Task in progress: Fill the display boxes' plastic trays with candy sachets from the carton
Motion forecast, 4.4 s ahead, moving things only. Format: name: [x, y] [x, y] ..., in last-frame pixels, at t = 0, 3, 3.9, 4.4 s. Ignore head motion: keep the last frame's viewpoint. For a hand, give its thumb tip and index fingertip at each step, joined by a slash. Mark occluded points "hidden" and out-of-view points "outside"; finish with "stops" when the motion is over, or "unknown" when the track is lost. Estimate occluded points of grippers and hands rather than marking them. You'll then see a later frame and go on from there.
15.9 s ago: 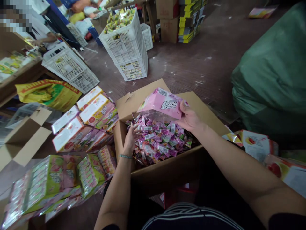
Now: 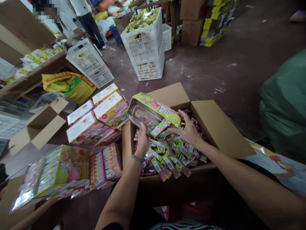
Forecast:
green display box with clear tray: [153, 116] [121, 113] [108, 115] [105, 112]
left hand: [143, 122]/[146, 119] [108, 130]/[116, 120] [90, 141]/[105, 129] [89, 140]/[103, 129]
right hand: [169, 128]/[178, 110] [173, 126]/[171, 125] [156, 162]/[151, 150] [150, 152]/[150, 145]

